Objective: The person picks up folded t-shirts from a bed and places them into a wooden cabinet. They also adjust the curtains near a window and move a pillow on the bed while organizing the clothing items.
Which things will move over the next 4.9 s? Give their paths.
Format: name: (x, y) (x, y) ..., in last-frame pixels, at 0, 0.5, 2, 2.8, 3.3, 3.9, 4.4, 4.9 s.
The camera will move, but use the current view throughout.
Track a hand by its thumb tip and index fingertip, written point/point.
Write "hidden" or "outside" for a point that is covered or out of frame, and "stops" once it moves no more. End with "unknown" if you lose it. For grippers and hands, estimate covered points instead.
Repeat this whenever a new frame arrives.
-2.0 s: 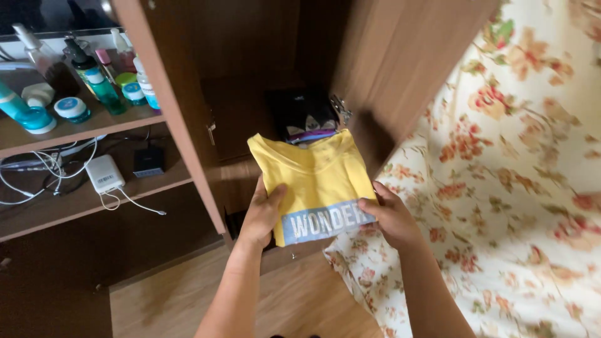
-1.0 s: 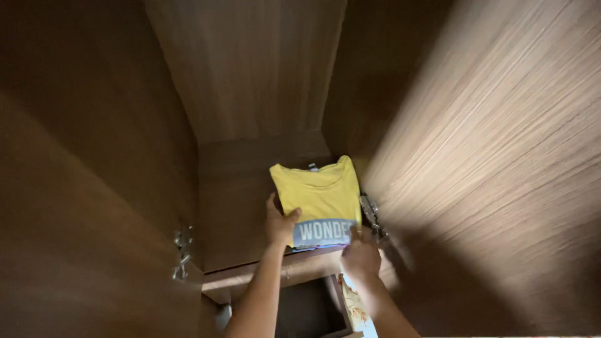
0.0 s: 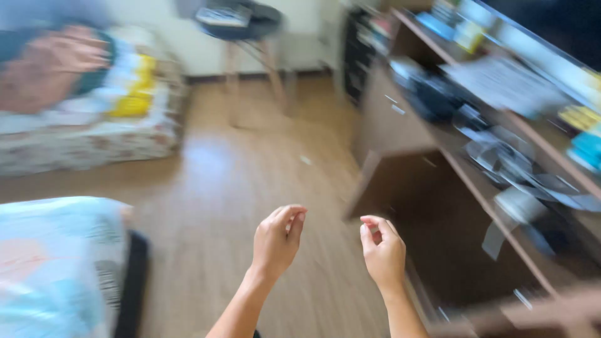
left hand: (300, 217)/(304, 212) (174, 146)/(176, 144) outside outside outside outside outside outside
right hand: (365, 230)/(362, 222) (222, 134)/(226, 129) outside outside outside outside outside outside

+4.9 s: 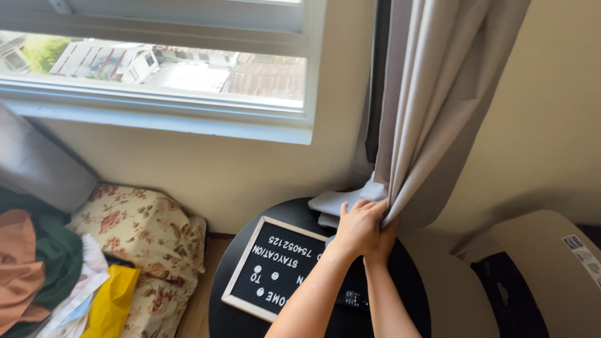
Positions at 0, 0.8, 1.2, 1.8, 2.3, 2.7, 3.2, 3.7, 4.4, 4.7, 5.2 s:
gray curtain with black lining: (437, 113) (329, 192) stops
gray curtain with black lining: (39, 164) (39, 164) (39, 164) (39, 164) outside outside outside outside outside outside outside
left hand: (382, 220)/(394, 201) outside outside outside outside outside outside outside outside outside outside
right hand: (379, 223)/(411, 210) (27, 333)/(64, 287) outside/(5, 255) outside outside outside outside outside outside outside outside

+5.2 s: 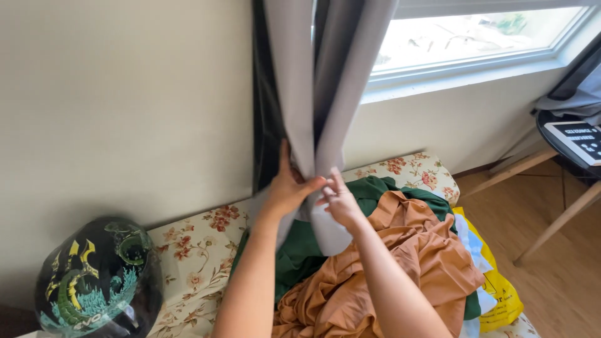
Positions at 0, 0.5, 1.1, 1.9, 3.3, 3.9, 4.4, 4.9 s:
gray curtain with black lining: (315, 103) (259, 112) (200, 113) (280, 120) hidden hidden hidden hidden
left hand: (329, 177)/(288, 139) (177, 165)/(166, 156) (175, 167)/(137, 166) (325, 248)/(325, 236) unknown
right hand: (327, 189)/(333, 169) (302, 211)/(315, 183) (302, 216)/(317, 185) (383, 265)/(382, 252) unknown

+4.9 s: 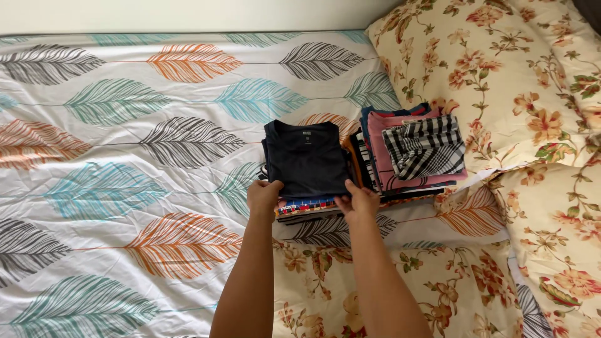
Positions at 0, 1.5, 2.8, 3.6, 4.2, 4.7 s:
navy folded t-shirt bundle: (307, 160) (299, 201) outside hidden outside outside
left hand: (278, 184)/(270, 186) (287, 209)/(271, 187) unknown
right hand: (348, 180)/(361, 189) (322, 181)/(322, 191) outside outside outside outside

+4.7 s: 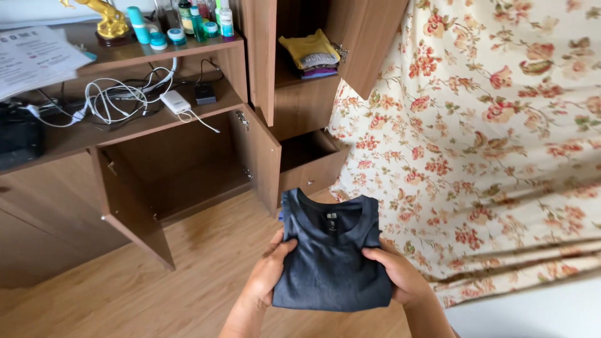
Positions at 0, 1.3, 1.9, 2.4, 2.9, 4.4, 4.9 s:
navy folded t-shirt bundle: (332, 255) (288, 96) (262, 72) (259, 80) (259, 88) hidden hidden
left hand: (292, 244)/(302, 226) (275, 90)/(268, 90) (269, 89)/(263, 74) (264, 103)/(262, 86) (284, 119)/(281, 103) outside outside
right hand: (367, 254)/(356, 240) (298, 92)/(295, 89) (282, 88)/(270, 78) (286, 98)/(266, 86) (276, 103)/(267, 90) outside outside

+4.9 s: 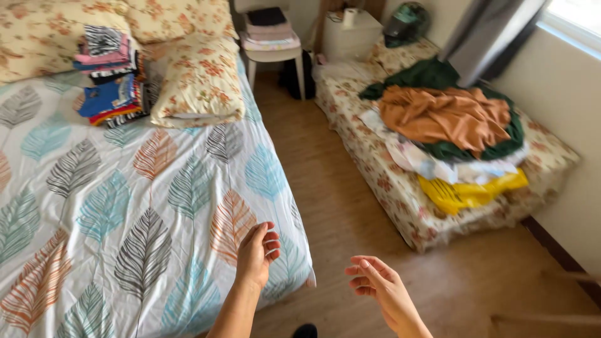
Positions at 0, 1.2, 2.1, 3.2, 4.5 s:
blue printed folded t-shirt bundle: (109, 98) (109, 98) (109, 98) (107, 102) (236, 129)
left hand: (263, 226)/(270, 226) (211, 126)/(215, 126) (146, 102)/(155, 104) (128, 112)/(133, 127) (251, 134)/(244, 147)
right hand: (365, 262)/(352, 262) (268, 75)/(263, 88) (160, 56)/(164, 68) (127, 92)/(134, 95) (230, 119)/(226, 123)

